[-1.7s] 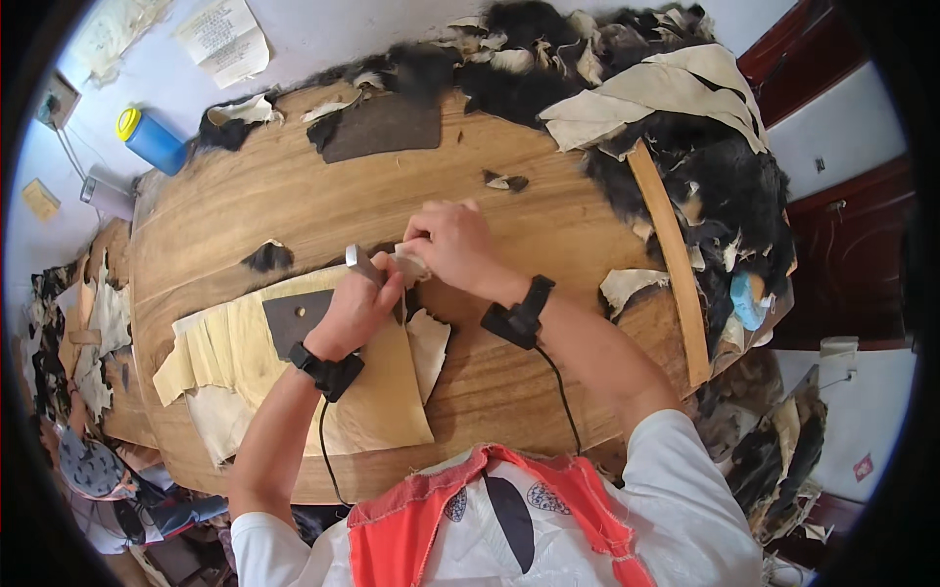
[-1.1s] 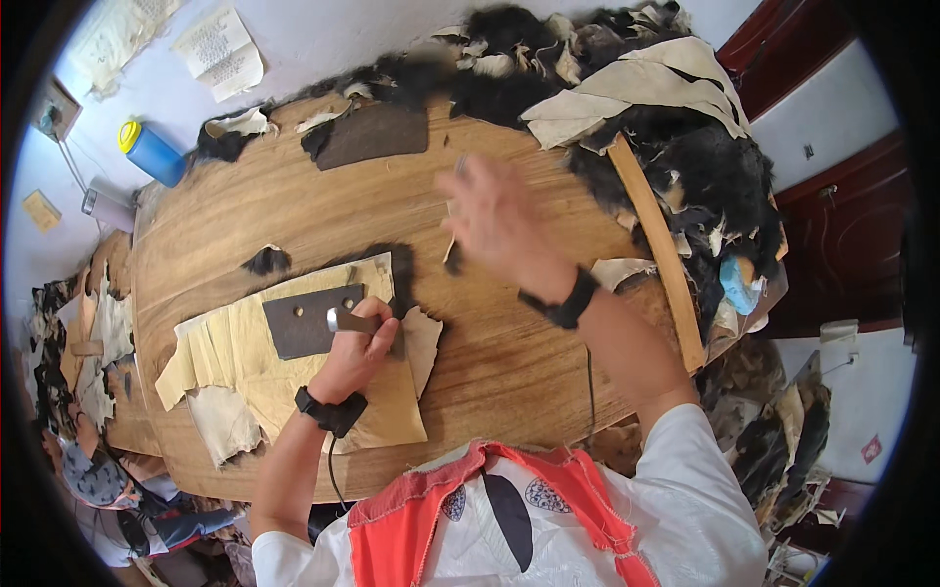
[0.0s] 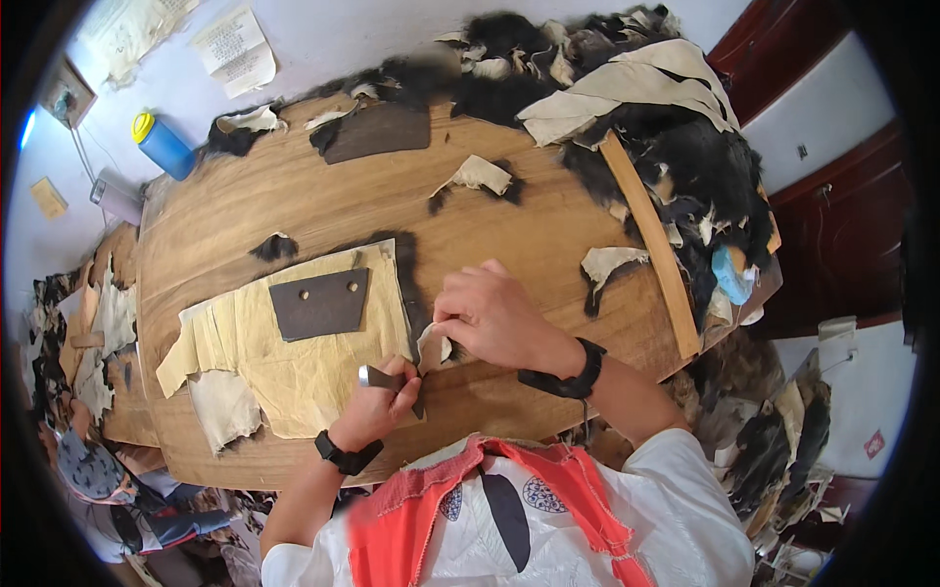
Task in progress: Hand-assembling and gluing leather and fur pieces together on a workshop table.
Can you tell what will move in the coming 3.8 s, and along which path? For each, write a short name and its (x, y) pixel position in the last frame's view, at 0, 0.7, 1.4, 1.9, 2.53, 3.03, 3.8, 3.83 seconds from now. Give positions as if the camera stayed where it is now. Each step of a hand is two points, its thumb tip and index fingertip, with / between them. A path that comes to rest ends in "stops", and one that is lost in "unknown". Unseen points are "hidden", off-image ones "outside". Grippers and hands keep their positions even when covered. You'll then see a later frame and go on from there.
metal flared-blade fur knife: (382, 380) (417, 412) (340, 291) (465, 365) (421, 387) (412, 379) (389, 305) (386, 333)
yellow pattern template with gray-green back: (294, 360) (294, 360) (294, 360) (294, 360) (296, 353) (298, 342) (299, 262) (294, 264)
dark weight plate with two holes: (319, 304) (319, 304) (304, 312) (358, 266) stops
left hand: (417, 382)/(411, 381) (453, 425)/(453, 415) (323, 367)/(284, 326) (310, 372)/(279, 328) (257, 383)/(241, 372) (198, 348)/(196, 342) (396, 391)/(389, 370) (403, 397)/(397, 377)
right hand: (442, 325)/(449, 324) (413, 439)/(410, 413) (344, 329)/(340, 274) (420, 416)/(392, 387) (407, 411)/(405, 394) (405, 388)/(400, 379) (391, 320)/(386, 307) (392, 337)/(385, 325)

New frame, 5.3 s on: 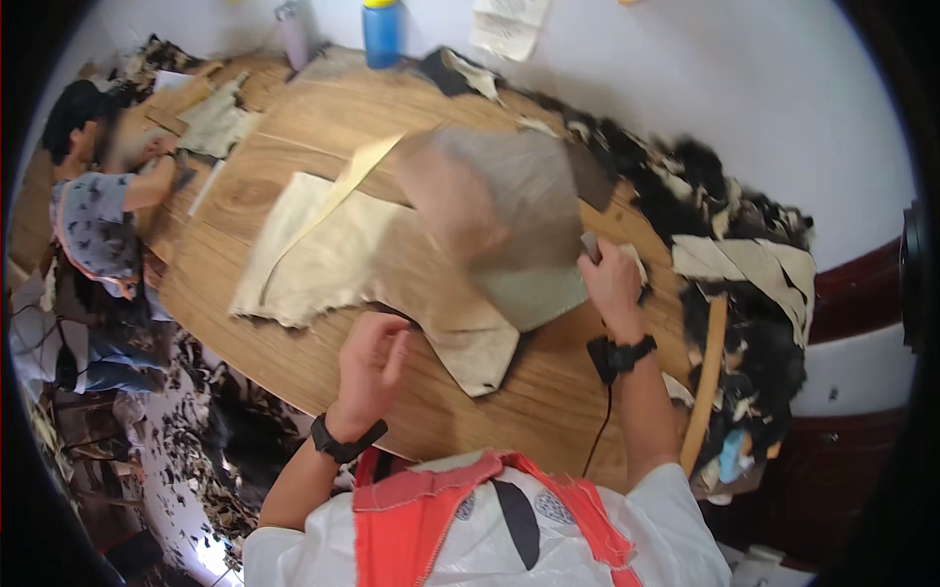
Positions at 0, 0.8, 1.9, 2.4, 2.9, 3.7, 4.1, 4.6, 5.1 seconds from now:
metal flared-blade fur knife: (590, 247) (510, 362) (522, 358) (520, 369) (494, 356) (514, 352) (493, 354) (517, 339) (542, 358)
yellow pattern template with gray-green back: (492, 220) (537, 253) stops
left hand: (401, 335)/(398, 323) (468, 410)/(474, 395) (466, 407)/(468, 399) (467, 412)/(473, 403) (457, 405)/(461, 402) (465, 408)/(462, 400) (466, 414)/(466, 410) (416, 353)/(425, 344) (310, 218)/(311, 210)
right hand: (585, 258)/(595, 262) (484, 368)/(475, 354) (496, 363)/(486, 349) (493, 383)/(481, 369) (479, 378)/(471, 367) (492, 374)/(480, 371) (471, 379)/(459, 373) (498, 351)/(482, 353) (523, 365)/(505, 364)

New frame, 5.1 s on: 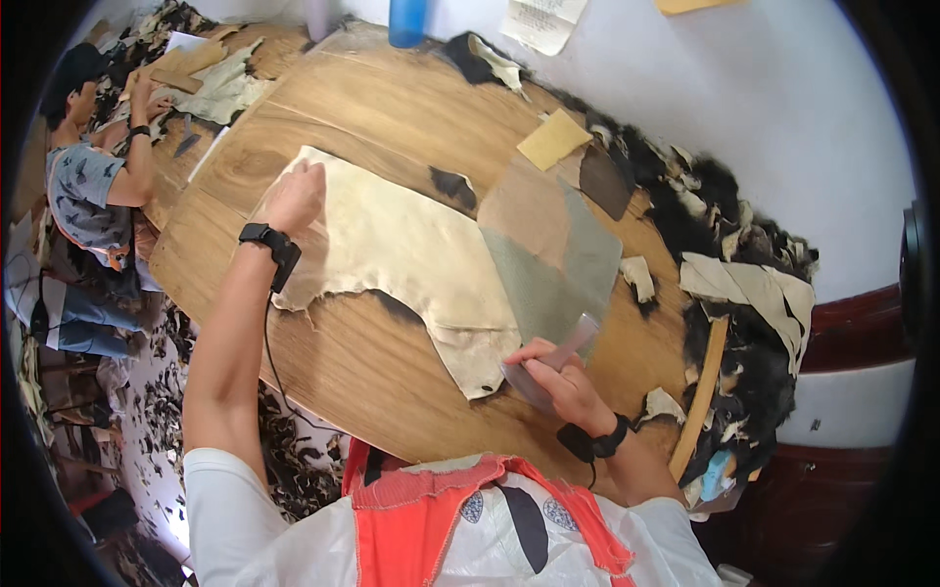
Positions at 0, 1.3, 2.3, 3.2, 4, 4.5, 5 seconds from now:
metal flared-blade fur knife: (551, 361) (504, 366) (634, 301) (654, 338) stops
small rectangular fur offcut: (637, 279) (637, 279) (637, 279) (565, 358) (477, 396) (463, 389) (463, 390)
curved cream scrap with black fur tail: (662, 405) (662, 405) (662, 405) (662, 405) (662, 405) (644, 399) (659, 403)
left hand: (316, 188)/(317, 179) (466, 395)/(464, 396) (454, 439)/(477, 382) (457, 418)/(471, 395) (449, 416)/(470, 396) (437, 417)/(465, 399) (443, 435)/(468, 403)
right hand: (529, 366)/(510, 363) (479, 384)/(468, 376) (623, 314)/(629, 301) (589, 364)/(599, 363) (487, 389)/(501, 390) (658, 409)/(663, 405) (562, 393)/(565, 384)

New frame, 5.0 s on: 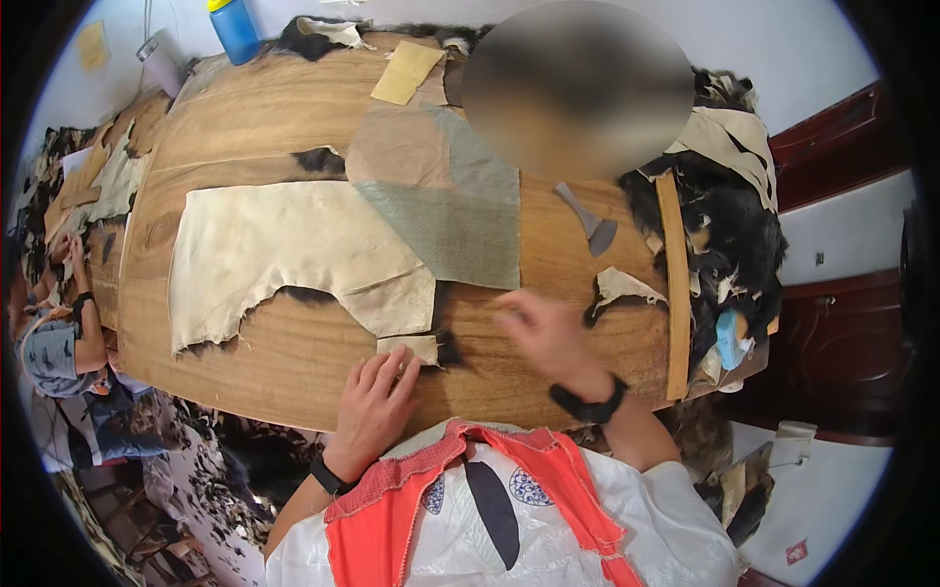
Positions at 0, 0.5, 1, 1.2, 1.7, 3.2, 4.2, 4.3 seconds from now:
yellow pattern template with gray-green back: (438, 188) (440, 177) (409, 182) (365, 152) (336, 291) (430, 163) stops
small rectangular fur offcut: (411, 349) (424, 343) (422, 342) (423, 342) hidden (428, 360) (464, 281) (464, 281)
irregular black fur patch with cream back: hidden hidden hidden hidden hidden (511, 66) (529, 310) (524, 310)
left hand: (411, 402)/(415, 361) (422, 396)/(424, 352) (421, 396)/(421, 352) (423, 394)/(423, 350) (415, 400)/(413, 372) (428, 403)/(419, 355) (494, 327)/(496, 299) (491, 326)/(494, 303)
right hand: (505, 315)/(508, 303) (494, 249)/(523, 226) (458, 199)/(468, 157) (353, 261)/(325, 212) (452, 345)/(417, 340) (511, 74)/(517, 63) (562, 325)/(553, 289) (557, 331)/(547, 294)

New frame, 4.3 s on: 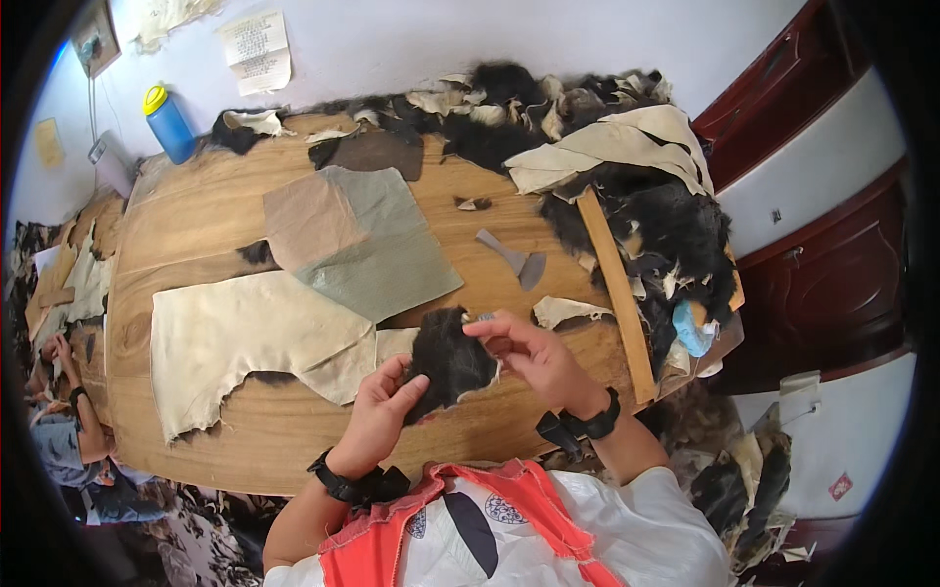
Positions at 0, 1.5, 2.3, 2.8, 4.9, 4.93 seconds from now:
small rectangular fur offcut: (395, 345) (389, 351) (488, 278) (488, 278) (477, 265) (478, 265)
irregular black fur patch with cream back: (452, 360) (359, 419) (370, 409) (313, 348) (374, 418) (374, 419)
left hand: (426, 379)/(428, 357) (396, 475)/(382, 424) (376, 435)/(381, 408) (291, 337)/(297, 321) (369, 451)/(372, 431) (373, 453)/(376, 432)
right hand: (485, 372)/(466, 341) (390, 357)/(388, 349) (388, 383)/(379, 381) (332, 328)/(332, 323) (475, 265)/(479, 254) (478, 267)/(482, 255)

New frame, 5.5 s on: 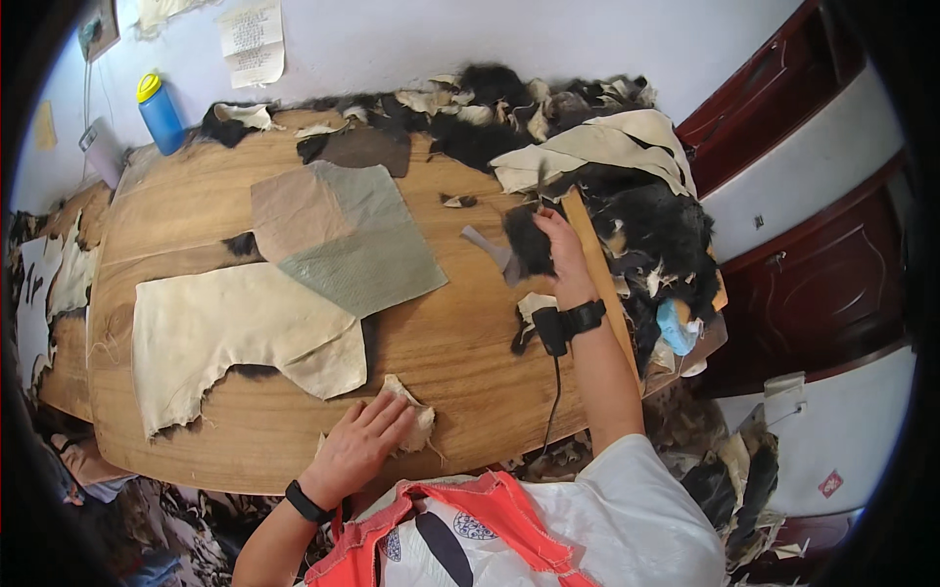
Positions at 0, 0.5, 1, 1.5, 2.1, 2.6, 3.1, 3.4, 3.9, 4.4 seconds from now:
metal flared-blade fur knife: (495, 252) (475, 233) (483, 242) (508, 254) (508, 254) (508, 254) (508, 254) (508, 254) (508, 254) (498, 239)
small rectangular fur offcut: (529, 239) (444, 310) stops
irregular black fur patch with cream back: (405, 417) (419, 411) (432, 425) (417, 438) (428, 442) (425, 435) (447, 432) (483, 383) (484, 408) (480, 405)
left hand: (389, 442)/(408, 413) (410, 441)/(417, 398) (411, 405)/(400, 378) (414, 445)/(405, 455) (425, 452)/(413, 464) (402, 445)/(393, 464) (451, 473)/(452, 422) (486, 426)/(484, 377) (490, 455)/(487, 402) (463, 459)/(460, 424)
right hand: (526, 217)/(525, 214) (485, 249)/(485, 231) (487, 264)/(484, 244) (411, 398)/(430, 356) (413, 390)/(434, 344) (423, 377)/(446, 339) (622, 333)/(630, 336) (636, 334)/(643, 341) (654, 318)/(665, 309) (482, 255)/(479, 248)

